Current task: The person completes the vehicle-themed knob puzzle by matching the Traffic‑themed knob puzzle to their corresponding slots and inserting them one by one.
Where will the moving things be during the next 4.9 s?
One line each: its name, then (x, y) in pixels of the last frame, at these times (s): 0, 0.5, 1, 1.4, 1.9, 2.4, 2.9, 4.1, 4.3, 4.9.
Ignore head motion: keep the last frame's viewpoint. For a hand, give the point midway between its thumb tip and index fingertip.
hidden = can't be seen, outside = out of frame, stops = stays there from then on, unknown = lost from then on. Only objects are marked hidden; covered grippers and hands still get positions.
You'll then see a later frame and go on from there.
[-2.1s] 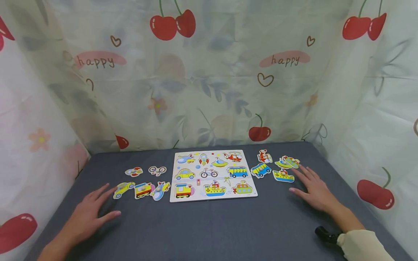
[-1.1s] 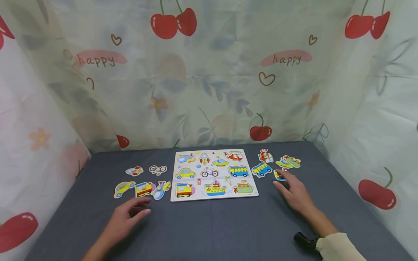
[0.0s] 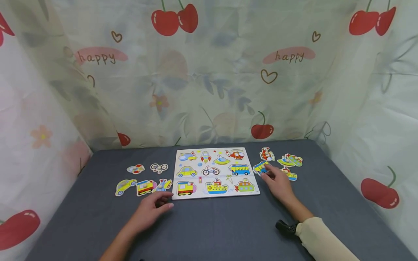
blue and yellow bus puzzle piece: (263, 168) (263, 168) (262, 168) (262, 168) (262, 167) (261, 165) (255, 166) (241, 168) stops
right hand: (261, 168) (259, 166) (260, 165) (261, 165) (261, 165) (260, 163) (255, 163) (239, 166) stops

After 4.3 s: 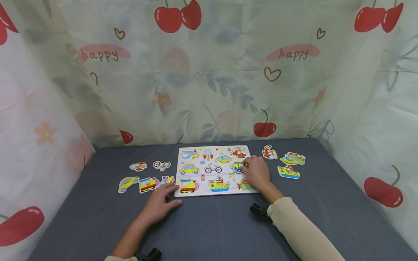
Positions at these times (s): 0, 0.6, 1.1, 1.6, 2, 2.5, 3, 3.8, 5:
yellow and blue ship puzzle piece: (289, 173) (289, 173) (289, 173) (289, 173) (288, 172) (288, 172) (287, 172) (284, 172) (262, 175)
right hand: (241, 164) (240, 165) (244, 166) (258, 165) (271, 166) (283, 169) (284, 168) (280, 168) (259, 170)

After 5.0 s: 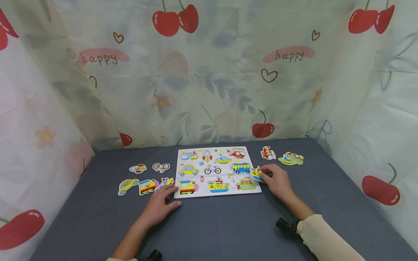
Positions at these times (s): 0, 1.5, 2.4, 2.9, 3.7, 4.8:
yellow and blue ship puzzle piece: (261, 175) (225, 183) (218, 186) stops
right hand: (258, 170) (224, 178) (217, 181) (216, 182) (228, 168) (258, 152)

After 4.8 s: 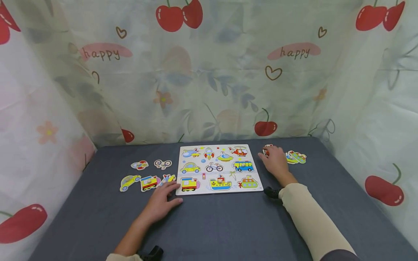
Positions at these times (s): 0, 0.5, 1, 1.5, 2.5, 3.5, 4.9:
red helicopter puzzle piece: (269, 151) (269, 151) (270, 151) (269, 153) (265, 150) (248, 149) (238, 150)
right hand: (260, 150) (267, 152) (265, 151) (265, 152) (263, 149) (248, 148) (237, 149)

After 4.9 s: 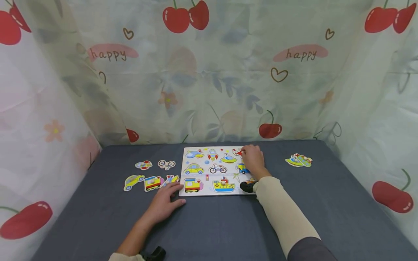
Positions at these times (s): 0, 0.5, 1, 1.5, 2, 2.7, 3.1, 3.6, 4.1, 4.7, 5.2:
yellow and blue flying saucer puzzle piece: (294, 161) (294, 161) (294, 161) (294, 161) (294, 161) hidden hidden (290, 161) (289, 162) (289, 164) (285, 161)
right hand: (240, 151) (240, 151) (240, 151) (243, 150) (252, 153) (271, 156) (277, 157) (283, 159) (285, 160) (289, 160) (286, 158)

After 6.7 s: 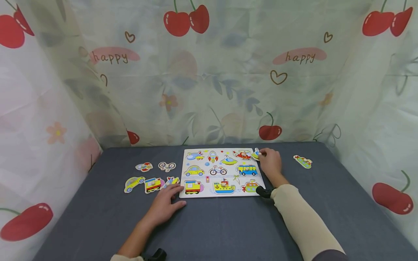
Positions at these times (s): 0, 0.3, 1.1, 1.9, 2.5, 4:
yellow and blue flying saucer puzzle piece: (258, 155) (250, 155) (236, 157) (229, 160) stops
right hand: (258, 152) (251, 152) (236, 153) (230, 156) (229, 157) (237, 155)

